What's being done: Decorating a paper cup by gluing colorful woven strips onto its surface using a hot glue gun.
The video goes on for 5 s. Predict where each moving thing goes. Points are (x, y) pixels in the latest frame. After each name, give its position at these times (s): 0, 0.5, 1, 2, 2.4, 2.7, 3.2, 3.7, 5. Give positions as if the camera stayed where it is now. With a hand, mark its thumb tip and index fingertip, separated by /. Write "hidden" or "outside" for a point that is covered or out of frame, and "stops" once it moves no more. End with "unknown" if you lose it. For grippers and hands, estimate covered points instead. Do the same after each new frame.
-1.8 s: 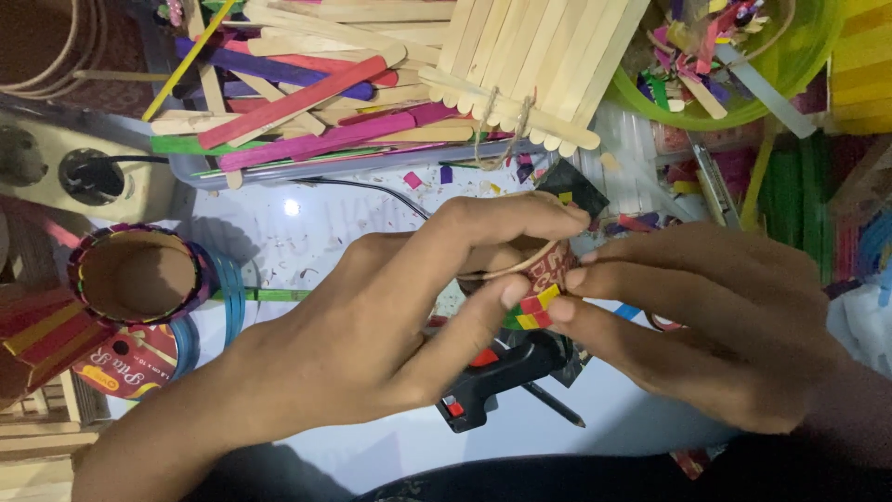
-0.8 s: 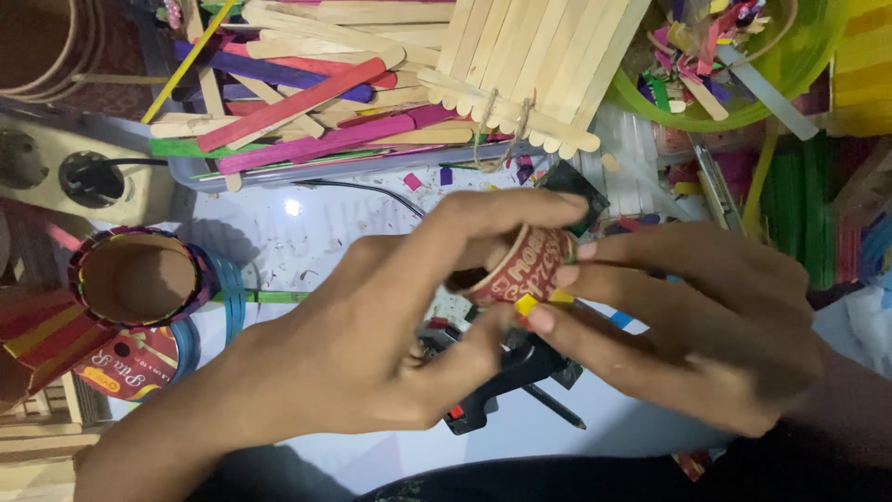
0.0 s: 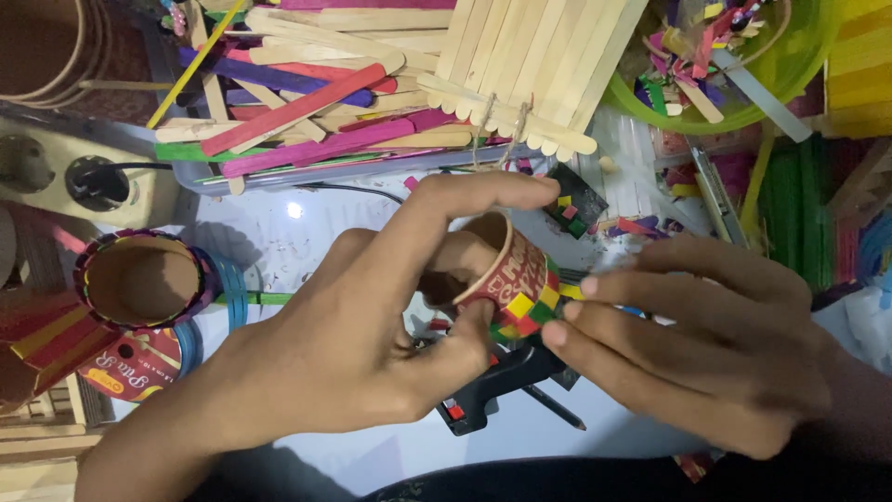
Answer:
red paper cup with colorful checkered band: (502, 276) (542, 249) (518, 275) (556, 291) (552, 296) (552, 286) (553, 276) (447, 241) (465, 260)
black hot glue gun with red trigger: (495, 375) (495, 375) (495, 375) (495, 375) (495, 375) (495, 375) (495, 375) (495, 375) (693, 357)
left hand: (479, 307)/(541, 184) (468, 295)/(527, 198) (525, 334)/(579, 246) (539, 349)/(565, 286) (541, 369)/(583, 300) (549, 322)/(537, 329) (522, 326)/(523, 307) (459, 311)/(425, 235) (420, 304)/(469, 208)
right hand: (571, 342)/(553, 329) (686, 417)/(683, 188) (539, 352)/(554, 213) (565, 348)/(551, 323) (567, 353)/(559, 337) (589, 348)/(561, 327) (551, 364)/(578, 278) (514, 414)/(493, 361) (657, 357)/(660, 311)

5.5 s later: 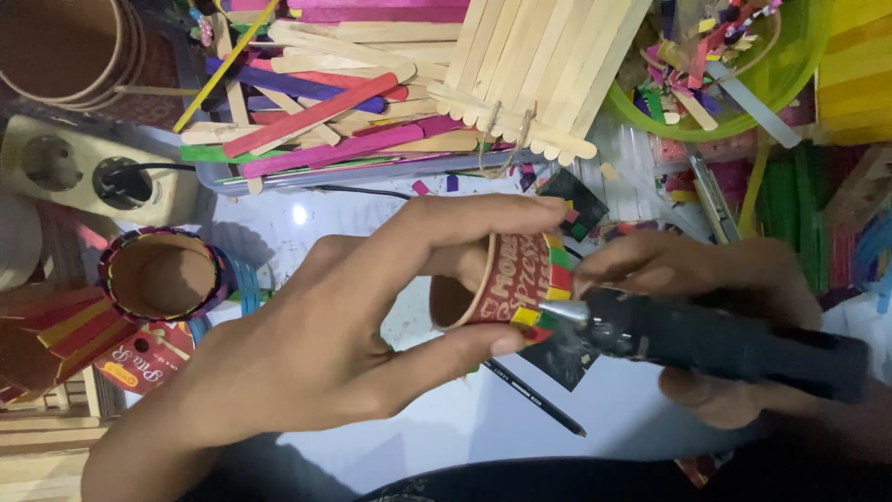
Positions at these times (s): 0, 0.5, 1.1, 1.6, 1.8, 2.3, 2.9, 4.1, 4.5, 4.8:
red paper cup with colorful checkered band: (502, 275) (491, 262) (466, 257) (467, 250) stops
black hot glue gun with red trigger: (690, 339) (689, 344) (658, 350) (651, 351) (649, 349) (646, 349) (645, 350) (645, 356) stops
left hand: (509, 337)/(536, 202) (473, 309)/(502, 213) (457, 291)/(493, 224) (467, 292)/(502, 227) (466, 294)/(496, 229) (467, 292)/(504, 234) (465, 289)/(504, 244) (457, 289)/(501, 244) (460, 291)/(504, 246) (466, 291)/(509, 244)
right hand: (681, 359)/(660, 270) (655, 373)/(658, 275) (660, 379)/(639, 312) (655, 420)/(645, 287) (640, 423)/(634, 283) (636, 418)/(636, 286) (612, 407)/(621, 306) (622, 420)/(635, 305) (636, 417)/(646, 305) (624, 414)/(632, 308)

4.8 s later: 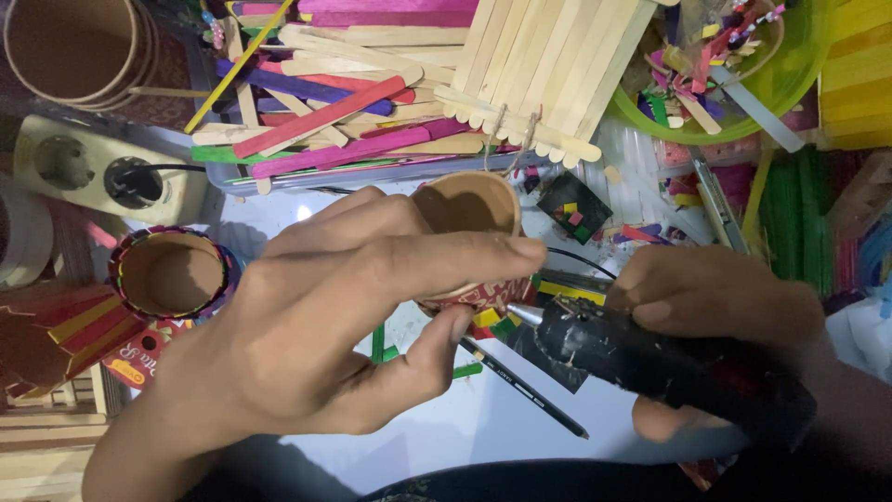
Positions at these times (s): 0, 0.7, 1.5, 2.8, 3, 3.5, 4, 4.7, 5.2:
red paper cup with colorful checkered band: (471, 252) (476, 250) (477, 240) (473, 242) (477, 244) (469, 243) (475, 245) (435, 209) (448, 220)
black hot glue gun with red trigger: (649, 360) (651, 367) (657, 366) (647, 363) (651, 362) (647, 366) (653, 366) (587, 416) (477, 360)
left hand: (472, 292)/(516, 246) (465, 289)/(506, 238) (458, 296)/(497, 236) (459, 293)/(504, 232) (463, 293)/(513, 239) (457, 294)/(503, 236) (459, 295)/(509, 240) (395, 251)/(405, 164) (412, 253)/(431, 162)
right hand: (627, 416)/(636, 311) (632, 431)/(641, 317) (639, 438)/(653, 317) (638, 431)/(642, 313) (658, 416)/(640, 318) (638, 432)/(643, 306) (633, 389)/(625, 296) (585, 461)/(568, 377) (479, 378)/(456, 359)

